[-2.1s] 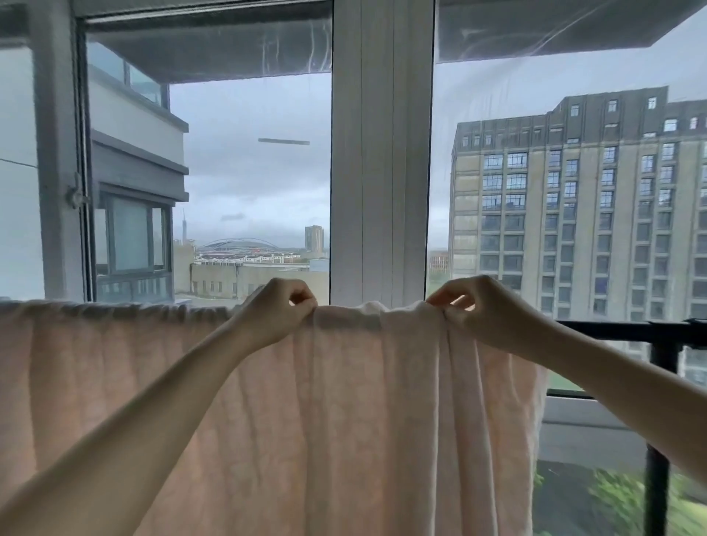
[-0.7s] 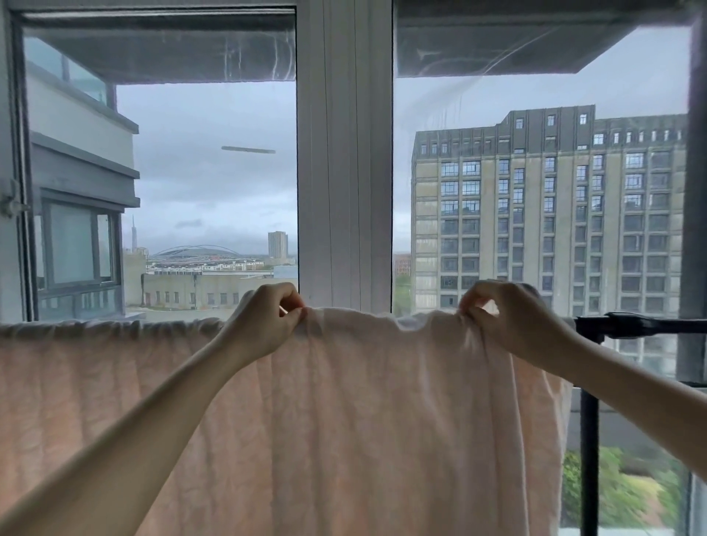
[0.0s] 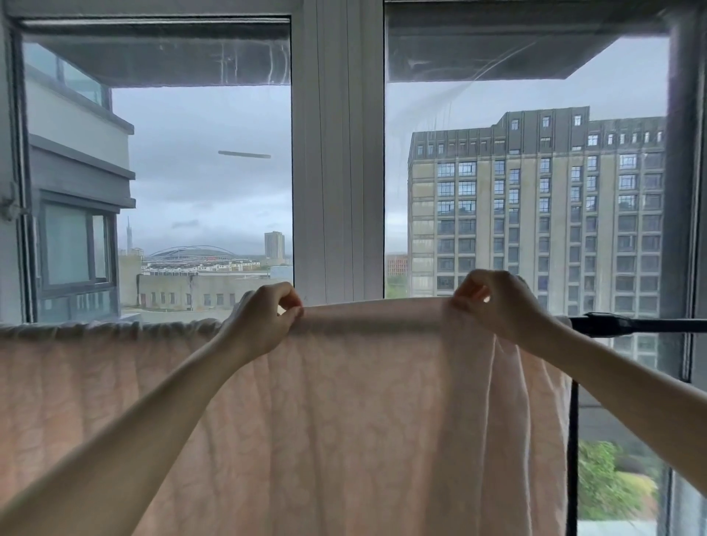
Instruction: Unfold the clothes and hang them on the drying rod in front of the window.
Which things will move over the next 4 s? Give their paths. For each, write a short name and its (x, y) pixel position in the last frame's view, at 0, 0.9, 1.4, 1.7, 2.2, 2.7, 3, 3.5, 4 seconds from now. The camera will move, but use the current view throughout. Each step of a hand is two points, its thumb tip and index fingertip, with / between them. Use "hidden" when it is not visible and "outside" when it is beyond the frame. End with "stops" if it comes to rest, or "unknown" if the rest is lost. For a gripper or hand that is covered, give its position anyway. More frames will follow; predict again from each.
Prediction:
pink sheet with navy trim: (309, 425) (360, 419) (381, 419) (380, 423) (377, 424) (378, 422) (390, 425) stops
left hand: (299, 307)/(301, 309) (402, 304)/(397, 313) (384, 296)/(378, 302) (401, 310)/(397, 312) (450, 312)/(445, 316) (397, 299)/(392, 305) (416, 304)/(430, 297) (429, 302)/(427, 307) (417, 304)/(422, 311)
right hand: (452, 302)/(455, 300) (475, 324)/(481, 314) (522, 298)/(519, 293) (516, 321)/(508, 316) (523, 325)/(516, 315) (556, 302)/(550, 297) (546, 324)/(542, 315) (565, 292)/(563, 290) (558, 316)/(553, 317)

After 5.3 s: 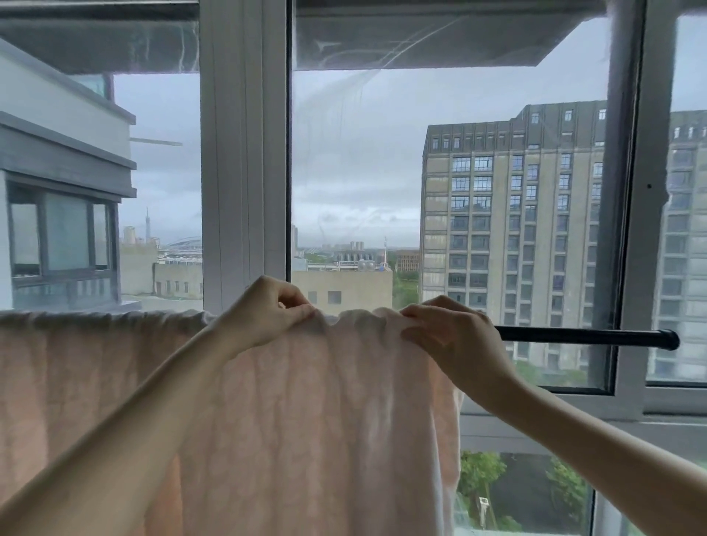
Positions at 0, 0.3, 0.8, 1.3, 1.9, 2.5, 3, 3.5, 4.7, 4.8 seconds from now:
pink sheet with navy trim: (249, 425) (250, 426) (277, 429) (255, 405) (239, 424) (277, 440) (240, 445) (282, 455) (403, 462) (413, 455)
left hand: (313, 307)/(311, 315) (322, 289)/(322, 296) (369, 313)/(374, 303) (442, 330)/(440, 310) (484, 356)/(446, 325) (378, 272)/(383, 281) (385, 330)/(360, 343) (435, 300)/(436, 314) (588, 352)/(585, 349) (593, 337)/(599, 334)
right hand: (403, 330)/(398, 314) (422, 290)/(418, 282) (454, 315)/(448, 312) (489, 351)/(468, 322) (460, 313)/(452, 323) (409, 259)/(436, 276) (407, 317)/(394, 300) (484, 275)/(481, 273) (563, 315)/(557, 312) (575, 306)/(571, 303)

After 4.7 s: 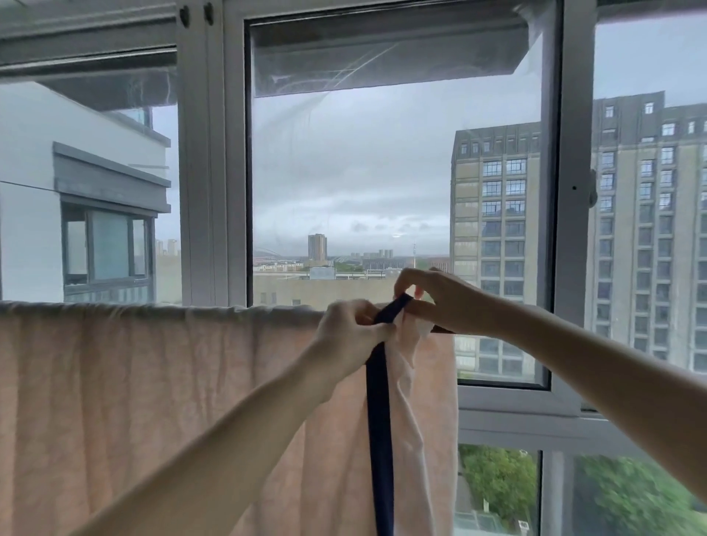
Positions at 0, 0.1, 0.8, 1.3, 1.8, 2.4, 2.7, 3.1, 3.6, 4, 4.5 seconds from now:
pink sheet with navy trim: (226, 403) (235, 399) (308, 426) (321, 448) (297, 410) (298, 444) (271, 443) (246, 429) (215, 418) (203, 418) (196, 414)
left hand: (394, 328)/(394, 325) (399, 316)/(401, 313) (444, 316)/(422, 311) (458, 312)/(441, 305) (489, 331)/(489, 328) (403, 317)/(407, 313) (344, 315)/(343, 315) (295, 296)/(292, 298) (213, 306)/(221, 309) (181, 282)/(187, 286) (138, 294)/(151, 290)
right hand: (399, 301)/(395, 299) (412, 293)/(406, 291) (439, 275)/(445, 275) (461, 299)/(459, 300) (491, 343)/(492, 349) (501, 310)/(467, 302) (433, 322)/(428, 314) (439, 316)/(436, 311) (310, 315)/(317, 309) (324, 306)/(323, 304) (267, 305)/(265, 301)

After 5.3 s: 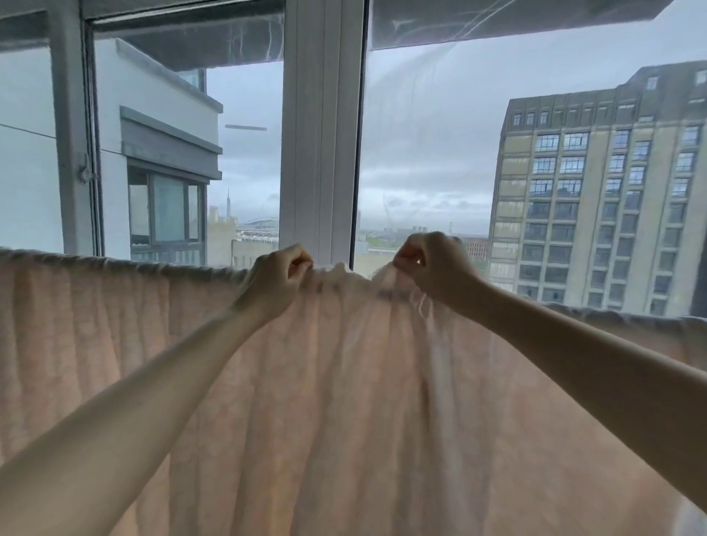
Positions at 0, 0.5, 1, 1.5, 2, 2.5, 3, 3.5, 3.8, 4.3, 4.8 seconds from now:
pink sheet with navy trim: (337, 403) (380, 411) (396, 421) (454, 432) (477, 405) (566, 466) outside (545, 520) (540, 513) (519, 519) (515, 511)
left hand: (307, 263)/(311, 270) (380, 276)/(384, 283) (439, 288)/(442, 285) (486, 282)/(482, 293) (672, 352)/(659, 316) outside outside outside outside outside (538, 527)/(514, 527)
right hand: (398, 259)/(395, 259) (459, 283)/(457, 285) (540, 291)/(535, 290) (643, 295)/(641, 296) outside/(701, 322) outside outside/(696, 431) outside outside outside outside

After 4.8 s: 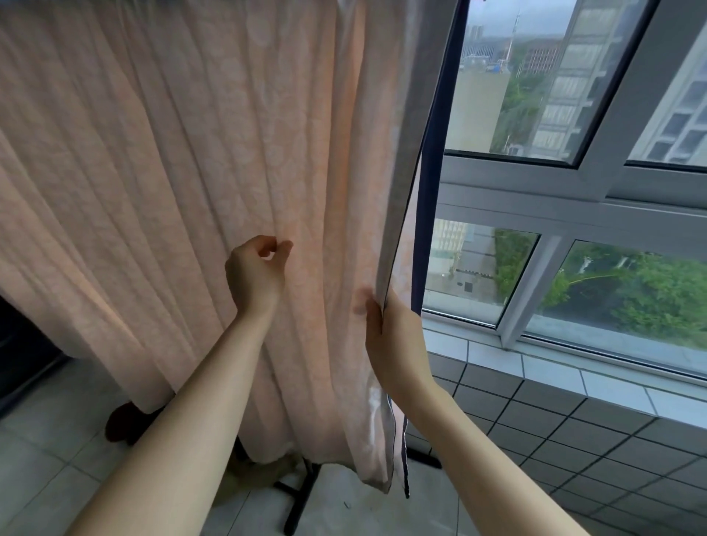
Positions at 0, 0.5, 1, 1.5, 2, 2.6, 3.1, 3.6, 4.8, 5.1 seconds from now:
pink sheet with navy trim: (226, 210) (230, 218) (229, 215) (233, 213) (224, 212) (230, 207) (234, 214) (230, 219) (225, 235) (203, 244)
left hand: (287, 238)/(277, 241) (276, 293)/(273, 306) (283, 298)/(278, 311) (289, 307)/(285, 322) (289, 298)/(280, 314) (291, 286)/(280, 302) (292, 277)/(279, 297) (309, 257)/(299, 276) (308, 261)/(294, 279) (310, 192)/(295, 193)
right hand: (375, 298)/(369, 317) (385, 335)/(374, 346) (402, 313)/(393, 309) (424, 335)/(402, 311) (393, 350)/(392, 316) (392, 332)/(390, 311) (412, 295)/(406, 304) (404, 307)/(410, 320) (431, 291)/(426, 288) (453, 170)/(461, 145)

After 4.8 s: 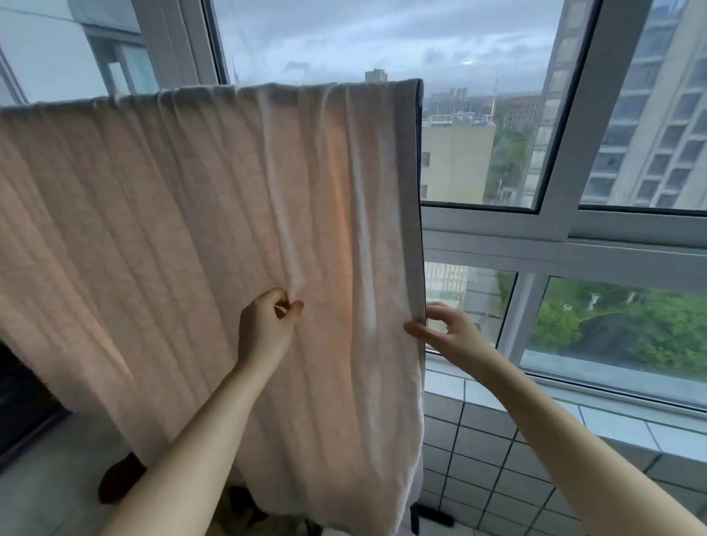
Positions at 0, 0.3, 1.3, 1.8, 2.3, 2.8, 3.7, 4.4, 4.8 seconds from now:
pink sheet with navy trim: (226, 282) (208, 290) (195, 231) (191, 216) (177, 203) (189, 191) (128, 180) (155, 188) (121, 184)
left hand: (299, 302)/(286, 318) (298, 244)/(286, 245) (258, 101)/(259, 118) (257, 77)/(260, 98) (164, 86)/(176, 92) (135, 64)/(145, 72) (105, 84)/(105, 103) (124, 101)/(128, 100) (81, 98)/(89, 102)
right hand: (405, 325)/(401, 323) (409, 224)/(414, 205) (323, 76)/(325, 81) (329, 78)/(332, 80) (220, 82)/(228, 73) (223, 16)/(233, 27) (143, 101)/(152, 98) (213, 101)/(211, 102) (127, 94)/(135, 97)

